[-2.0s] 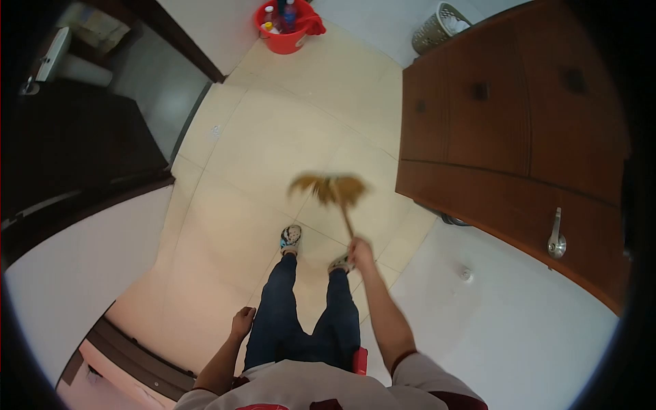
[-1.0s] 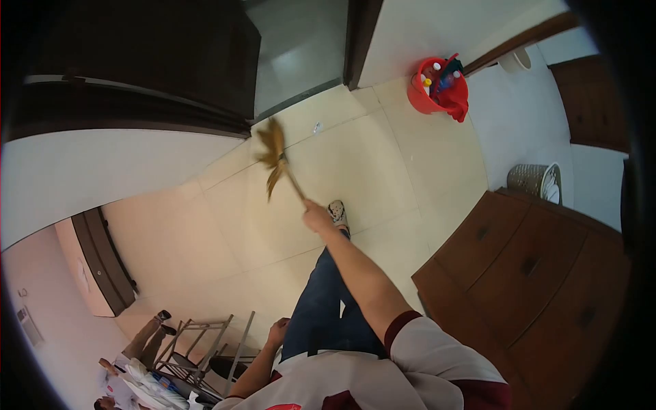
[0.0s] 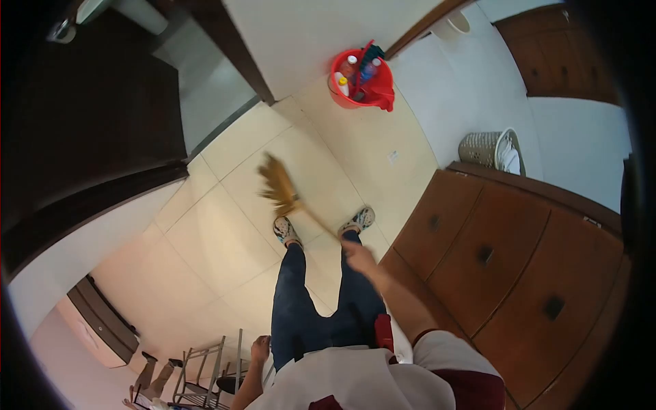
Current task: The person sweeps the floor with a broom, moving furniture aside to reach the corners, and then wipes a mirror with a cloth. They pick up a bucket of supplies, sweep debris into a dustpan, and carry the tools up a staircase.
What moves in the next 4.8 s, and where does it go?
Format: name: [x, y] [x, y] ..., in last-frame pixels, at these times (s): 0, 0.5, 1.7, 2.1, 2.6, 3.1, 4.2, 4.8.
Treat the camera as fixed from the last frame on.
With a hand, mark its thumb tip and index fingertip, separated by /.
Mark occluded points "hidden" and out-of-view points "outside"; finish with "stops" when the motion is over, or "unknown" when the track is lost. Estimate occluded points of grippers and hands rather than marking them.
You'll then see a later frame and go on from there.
straw broom: [293, 201] [471, 151] [483, 91] [482, 102] [475, 113] [484, 102] [511, 206] [511, 206]
red bucket of cleaning supplies: [361, 80] [361, 80] [368, 79] [402, 63] [379, 71] [424, 51] [466, 221] hidden
teal striped cloth: [373, 53] [373, 53] [381, 59] [405, 47] [381, 56] [413, 30] [382, 323] outside
left hand: [268, 338]/[269, 337] [305, 251]/[301, 252] [377, 57]/[370, 56] [399, 48]/[394, 47] [384, 59]/[372, 56] [409, 23]/[404, 26] [362, 327]/[356, 319] outside
right hand: [350, 253]/[341, 241] [470, 225]/[468, 212] [483, 144]/[479, 147] [471, 148]/[468, 152] [505, 186]/[501, 183] [497, 186]/[493, 180] [383, 308]/[359, 312] outside/[174, 405]

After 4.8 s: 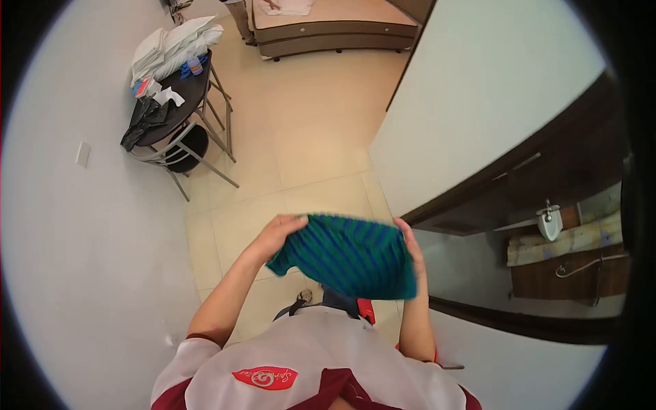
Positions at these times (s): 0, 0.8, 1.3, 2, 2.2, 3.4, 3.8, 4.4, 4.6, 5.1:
teal striped cloth: [346, 255] [320, 78] [348, 31] [399, 31] [401, 28] [397, 77] [417, 62] [400, 57] [392, 57] [415, 71]
left hand: [306, 219]/[316, 227] [290, 71]/[295, 74] [336, 18]/[336, 21] [395, 23]/[398, 25] [401, 25]/[406, 28] [454, 77]/[460, 79] [416, 59]/[419, 64] [401, 57]/[398, 61] [389, 63]/[388, 66] [408, 65]/[415, 71]
right hand: [403, 244]/[394, 226] [347, 74]/[349, 73] [361, 47]/[362, 47] [402, 34]/[403, 38] [406, 29]/[408, 37] [397, 76]/[394, 76] [417, 62]/[413, 65] [397, 51]/[398, 52] [387, 43]/[392, 45] [409, 21]/[424, 31]

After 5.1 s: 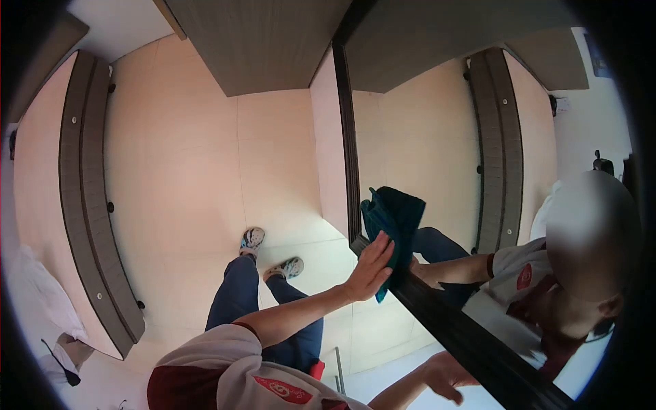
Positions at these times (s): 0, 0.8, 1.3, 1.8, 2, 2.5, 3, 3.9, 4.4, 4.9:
teal striped cloth: [381, 234] [369, 196] [359, 82] [358, 71] [365, 96] [366, 91] [420, 234] [373, 181] [370, 224] [353, 211]
left hand: [389, 270]/[391, 243] [381, 208]/[382, 181] [371, 77]/[369, 57] [371, 56]/[366, 37] [376, 85]/[370, 64] [385, 80]/[383, 60] [435, 254]/[436, 249] [388, 187]/[386, 181] [373, 235]/[373, 230] [363, 218]/[365, 213]
right hand: [462, 402]/[490, 364] [412, 311]/[449, 316] [415, 306]/[449, 319] [410, 298]/[443, 316] [411, 302]/[443, 320] [419, 296]/[449, 320] [427, 310]/[457, 337] [425, 312]/[458, 341] [427, 312]/[450, 336] [426, 310]/[452, 337]

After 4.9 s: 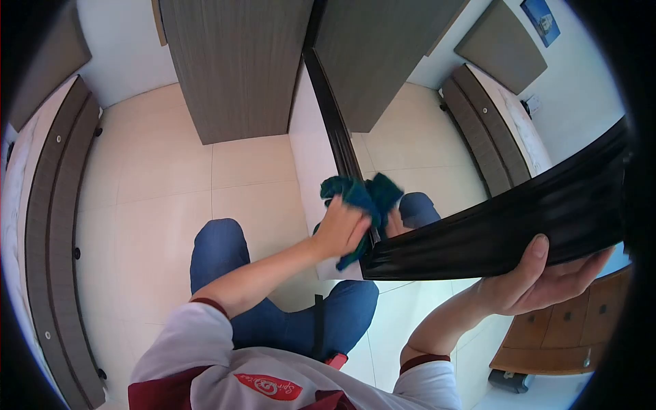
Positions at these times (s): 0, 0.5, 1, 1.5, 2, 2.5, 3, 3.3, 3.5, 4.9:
teal striped cloth: [351, 210] [372, 205] [328, 76] [339, 76] [369, 194] [323, 61] [390, 105] [326, 66] [351, 122] [335, 15]
left hand: [368, 217]/[368, 209] [397, 224]/[394, 183] [346, 65]/[336, 48] [351, 57]/[339, 42] [395, 223]/[391, 178] [325, 36]/[329, 34] [410, 135]/[410, 83] [324, 46]/[328, 40] [367, 116]/[357, 90] outside

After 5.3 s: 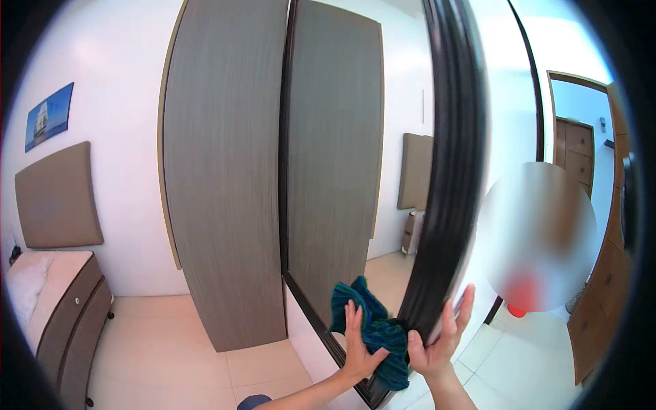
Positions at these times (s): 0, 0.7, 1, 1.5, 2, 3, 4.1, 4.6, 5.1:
teal striped cloth: [367, 330] [352, 353] [313, 289] [313, 311] [300, 251] [318, 306] [319, 310] [312, 317] [292, 266]
left hand: [382, 331]/[366, 305] [362, 355]/[350, 332] [321, 285]/[311, 271] [330, 310]/[314, 294] [304, 239]/[291, 227] [338, 308]/[316, 283] [328, 310]/[306, 287] [334, 330]/[307, 304] [292, 258]/[287, 255]
right hand: [416, 333]/[450, 301] [410, 328]/[446, 298] [413, 328]/[454, 304] [399, 319]/[437, 290] [396, 317]/[428, 286] [381, 316]/[420, 285] [394, 313]/[431, 284] [387, 303]/[430, 272] [385, 306]/[427, 277]

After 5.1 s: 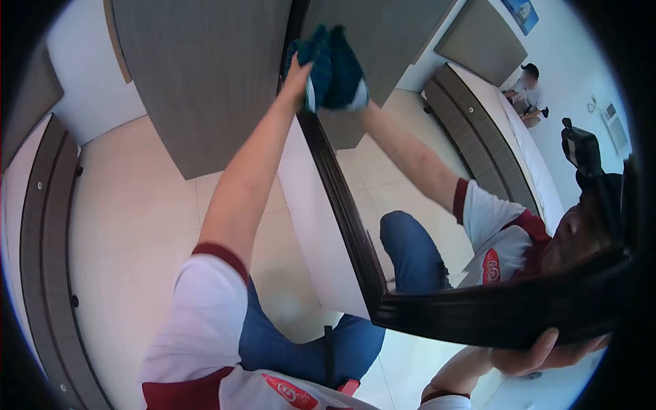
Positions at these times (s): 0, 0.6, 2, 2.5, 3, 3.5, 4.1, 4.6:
teal striped cloth: [312, 70] [358, 156] [310, 137] [222, 310] [203, 379] outside [551, 290] [550, 251]
left hand: [318, 56]/[307, 50] [390, 190]/[348, 116] [323, 125]/[306, 106] [222, 303]/[218, 291] [204, 375]/[191, 362] outside/[323, 407] [556, 282]/[549, 276] [551, 243]/[550, 240]
right hand: [554, 314]/[606, 311] [548, 313]/[597, 315] [455, 347]/[510, 363] [325, 377]/[328, 364] outside outside outside [556, 309]/[554, 310]

